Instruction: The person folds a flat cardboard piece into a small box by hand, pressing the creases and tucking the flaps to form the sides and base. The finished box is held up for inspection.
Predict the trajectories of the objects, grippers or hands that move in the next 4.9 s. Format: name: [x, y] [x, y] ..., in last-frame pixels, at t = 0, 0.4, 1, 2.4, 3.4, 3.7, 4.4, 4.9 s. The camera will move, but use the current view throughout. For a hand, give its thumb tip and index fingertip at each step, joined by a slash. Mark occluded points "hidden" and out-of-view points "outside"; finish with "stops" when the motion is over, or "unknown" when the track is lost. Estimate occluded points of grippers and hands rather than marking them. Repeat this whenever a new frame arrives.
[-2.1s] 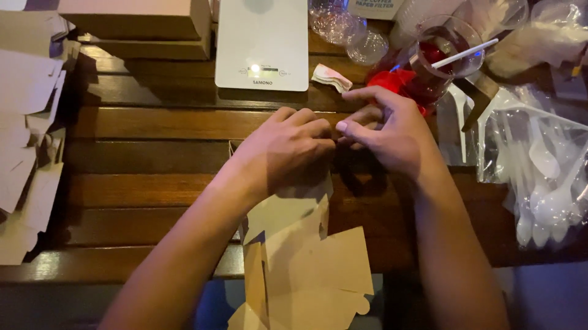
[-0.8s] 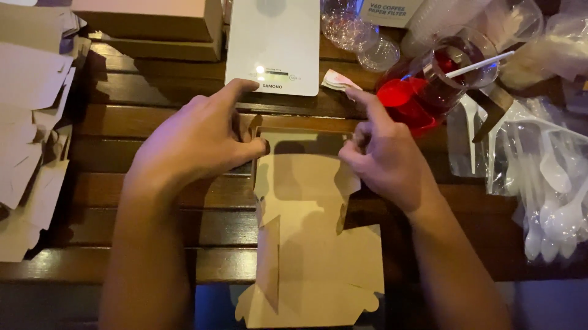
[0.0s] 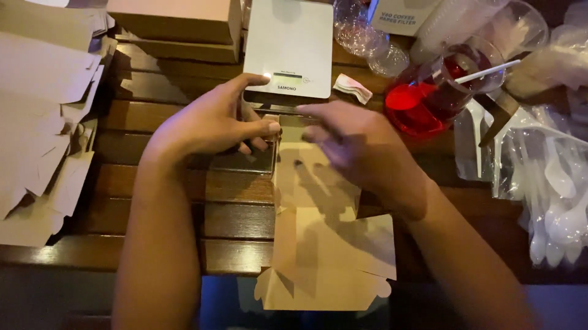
brown cardboard folding box: [320, 211] [318, 211] [317, 208] [317, 206] [319, 208] [311, 206] [301, 203] [302, 202]
left hand: [280, 128]/[270, 88] [260, 132]/[261, 77] [266, 133]/[261, 79] [275, 126]/[272, 81] [287, 136]/[272, 106] [265, 130]/[269, 87] [249, 125]/[252, 82] [257, 124]/[250, 80]
right hand: [306, 134]/[298, 109] [281, 132]/[274, 124] [287, 131]/[275, 120] [280, 142]/[270, 114] [348, 132]/[369, 101] [347, 139]/[345, 102] [341, 134]/[343, 97] [332, 130]/[343, 103]

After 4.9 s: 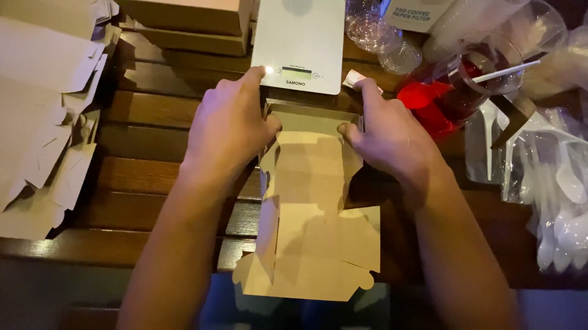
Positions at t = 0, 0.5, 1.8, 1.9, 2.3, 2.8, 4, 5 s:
left hand: [266, 119]/[260, 73] [273, 116]/[254, 52] [258, 117]/[256, 46] [265, 121]/[254, 48] [269, 120]/[255, 47] [258, 114]/[251, 45] [266, 107]/[249, 30] [259, 124]/[256, 47]
right hand: [343, 128]/[354, 99] [348, 129]/[361, 89] [352, 124]/[361, 81] [348, 130]/[361, 85] [348, 122]/[360, 84] [354, 120]/[359, 85] [351, 117]/[358, 87] [355, 131]/[353, 88]

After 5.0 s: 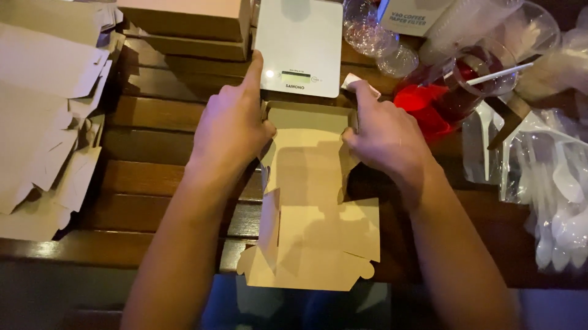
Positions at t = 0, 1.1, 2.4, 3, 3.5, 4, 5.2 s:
left hand: [259, 128]/[255, 54] [271, 123]/[249, 44] [271, 108]/[244, 32] [274, 119]/[251, 42] [263, 126]/[255, 45] [255, 128]/[255, 52] [271, 130]/[250, 50]
right hand: [352, 135]/[350, 92] [353, 130]/[352, 94] [346, 115]/[358, 87] [341, 138]/[351, 92] [351, 132]/[352, 90] stops

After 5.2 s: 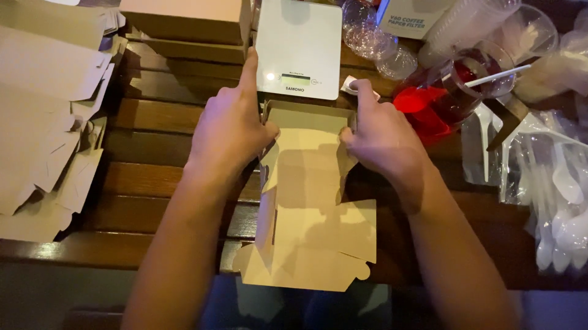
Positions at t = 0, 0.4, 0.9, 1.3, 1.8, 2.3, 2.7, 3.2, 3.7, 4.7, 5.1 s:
left hand: [270, 131]/[249, 51] [265, 126]/[252, 54] [266, 112]/[253, 39] [266, 114]/[254, 42] [261, 124]/[254, 51] [266, 115]/[255, 42] [261, 118]/[248, 37] [259, 127]/[250, 59] [261, 114]/[256, 43] [213, 66]/[247, 35] [196, 84]/[244, 37]
right hand: [351, 133]/[353, 93] [349, 136]/[353, 91] [347, 122]/[355, 87] [351, 123]/[351, 91] [358, 134]/[352, 96] [353, 125]/[354, 97] [352, 126]/[358, 85] [357, 136]/[351, 95] [352, 122]/[358, 80] [335, 89]/[348, 81] [333, 92]/[342, 85]

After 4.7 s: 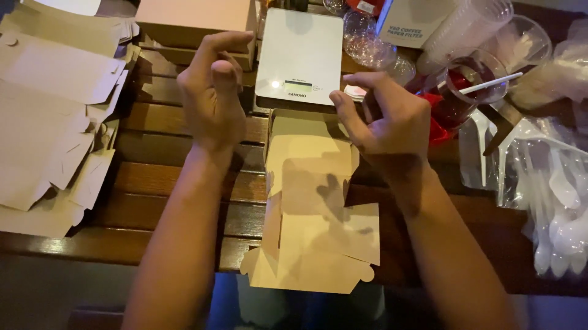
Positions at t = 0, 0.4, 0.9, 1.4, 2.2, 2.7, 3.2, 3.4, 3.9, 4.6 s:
left hand: [220, 70]/[252, 42] [205, 86]/[249, 45] [188, 81]/[240, 43] [189, 79]/[241, 42] [196, 82]/[248, 45] [198, 79]/[248, 44] [199, 78]/[248, 45] [199, 78]/[248, 44] [202, 78]/[253, 45] [309, 97]/[299, 77]
right hand: [334, 93]/[346, 85] [331, 96]/[341, 90] [331, 93]/[339, 88] [330, 96]/[341, 90] [329, 97]/[337, 93] [327, 98]/[336, 94] [328, 97]/[337, 92] [327, 100]/[336, 93] [327, 97]/[336, 92] [333, 96]/[342, 91]

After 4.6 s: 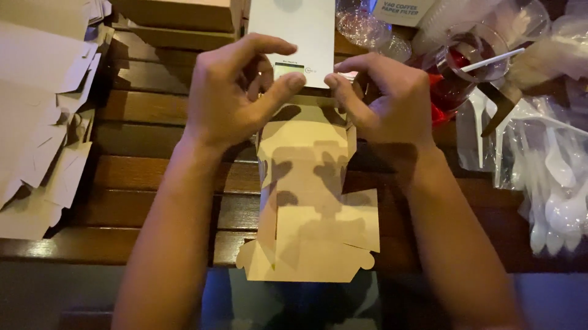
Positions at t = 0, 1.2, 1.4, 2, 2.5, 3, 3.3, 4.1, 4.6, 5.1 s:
brown cardboard folding box: [306, 186] [307, 193] [305, 192] [307, 192] [305, 195] [300, 203] [299, 205] stops
left hand: [306, 78]/[294, 56] [253, 155]/[260, 129] [263, 188]/[266, 152] [280, 211]/[277, 159] [274, 217]/[262, 162] [264, 220]/[247, 175] [260, 221]/[242, 179] [244, 198]/[216, 136] [250, 190]/[225, 139] [251, 196]/[235, 163]
right hand: [331, 77]/[340, 72] [363, 218]/[357, 185] [343, 212]/[347, 177] [334, 213]/[343, 163] [335, 217]/[346, 176] [340, 223]/[349, 197] [344, 220]/[352, 203] [343, 219]/[358, 205] [346, 217]/[357, 203] [346, 216]/[348, 188]

